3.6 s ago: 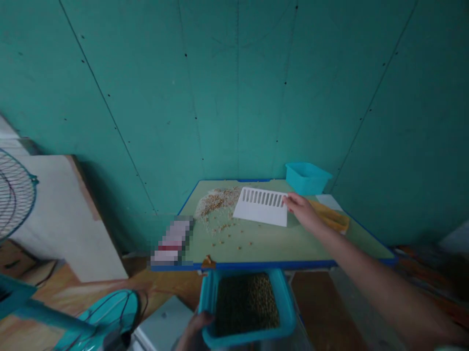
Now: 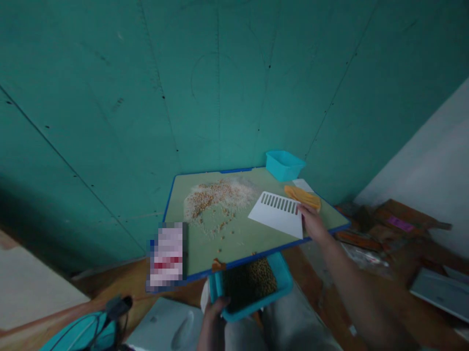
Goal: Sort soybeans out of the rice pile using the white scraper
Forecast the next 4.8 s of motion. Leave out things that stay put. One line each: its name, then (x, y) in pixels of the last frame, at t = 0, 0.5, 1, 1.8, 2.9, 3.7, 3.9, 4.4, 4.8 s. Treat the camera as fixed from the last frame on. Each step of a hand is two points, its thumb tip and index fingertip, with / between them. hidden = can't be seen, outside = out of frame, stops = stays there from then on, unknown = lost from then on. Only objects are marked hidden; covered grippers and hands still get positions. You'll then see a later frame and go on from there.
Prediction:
white slotted scraper: hidden (277, 212) (280, 216) (271, 224) (252, 208) (250, 216) (258, 220) (268, 229) (257, 217)
teal tub of beans: (250, 285) (257, 281) (258, 284) (262, 283) (251, 286) (255, 288) (257, 287) (259, 286) (253, 289)
left hand: (227, 296)/(227, 283) (231, 297)/(232, 291) (235, 305)/(235, 295) (234, 300)/(235, 290) (225, 304)/(220, 285) (227, 305)/(228, 288) (230, 305)/(230, 293) (231, 301)/(231, 293) (225, 307)/(223, 297)

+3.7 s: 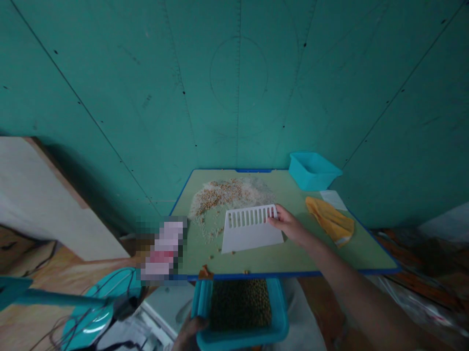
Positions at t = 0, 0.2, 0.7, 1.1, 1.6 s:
white slotted scraper: (251, 227) (259, 234) (268, 247) (259, 230) (242, 230)
teal tub of beans: (240, 308) (243, 308) (246, 307) (239, 308) (228, 309)
left hand: (205, 317)/(213, 298) (209, 318)/(214, 303) (212, 313)/(215, 304) (205, 317)/(207, 304) (194, 320)/(196, 310)
right hand: (266, 219)/(266, 213) (275, 225)/(274, 219) (286, 238)/(285, 233) (277, 225)/(276, 219) (258, 224)/(259, 220)

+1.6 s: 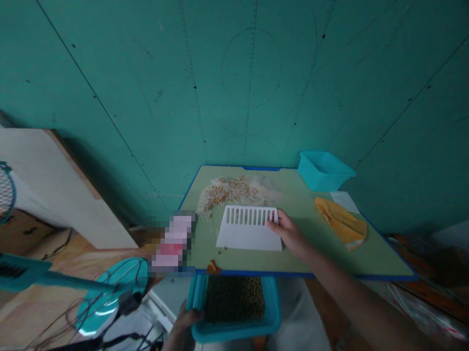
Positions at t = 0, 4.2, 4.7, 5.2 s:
left hand: (201, 312)/(203, 302) (207, 313)/(201, 316) (207, 313)/(206, 312) (207, 313)/(206, 310)
right hand: (267, 222)/(267, 218) (267, 213)/(268, 207) (269, 217)/(269, 211) (270, 219)/(269, 214)

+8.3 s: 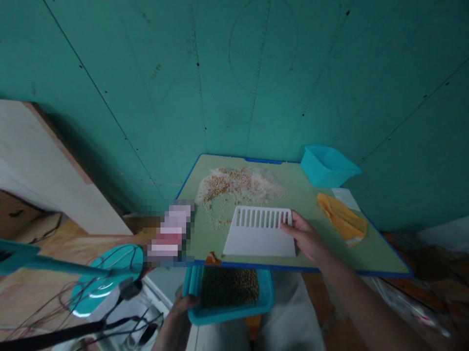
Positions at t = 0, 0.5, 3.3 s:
right hand: (279, 225)/(278, 219) (278, 225)/(275, 219) (279, 233)/(279, 228)

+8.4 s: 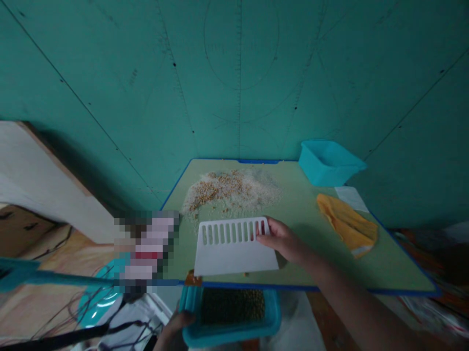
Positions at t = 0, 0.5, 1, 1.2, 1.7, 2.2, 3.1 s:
white slotted scraper: (234, 246) (237, 250) (240, 260) (244, 264) (236, 253) (230, 261) (227, 332)
teal tub of beans: (231, 310) (245, 310) (240, 310) (238, 312) (216, 312) (208, 313) (197, 330)
left hand: (194, 312)/(203, 288) (208, 312)/(212, 301) (202, 312)/(211, 293) (198, 314)/(207, 292) (174, 324)/(184, 295) (166, 329)/(179, 299) (170, 330)/(178, 320)
right hand: (256, 239)/(256, 235) (259, 244)/(256, 239) (256, 263)/(252, 253) (261, 268)/(256, 258) (251, 245)/(251, 241) (247, 260)/(247, 255) (267, 347)/(259, 345)

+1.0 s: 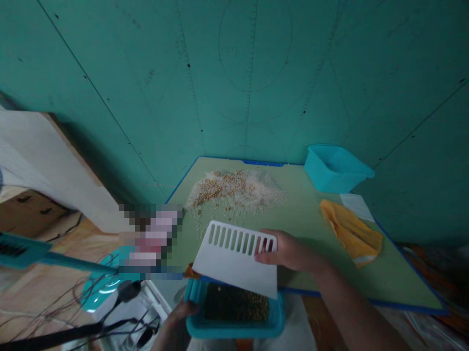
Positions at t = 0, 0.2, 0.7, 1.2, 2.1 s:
white slotted scraper: (239, 257) (242, 262) (235, 250) (229, 257) (222, 324)
teal tub of beans: (235, 307) (233, 309) (212, 306) (204, 307) (193, 321)
left hand: (198, 304)/(208, 287) (194, 306)/(204, 286) (171, 313)/(182, 287) (163, 317)/(177, 290) (167, 319)/(175, 309)
right hand: (254, 262)/(251, 251) (259, 266)/(254, 256) (250, 243)/(250, 240) (245, 257)/(246, 253) (259, 343)/(252, 340)

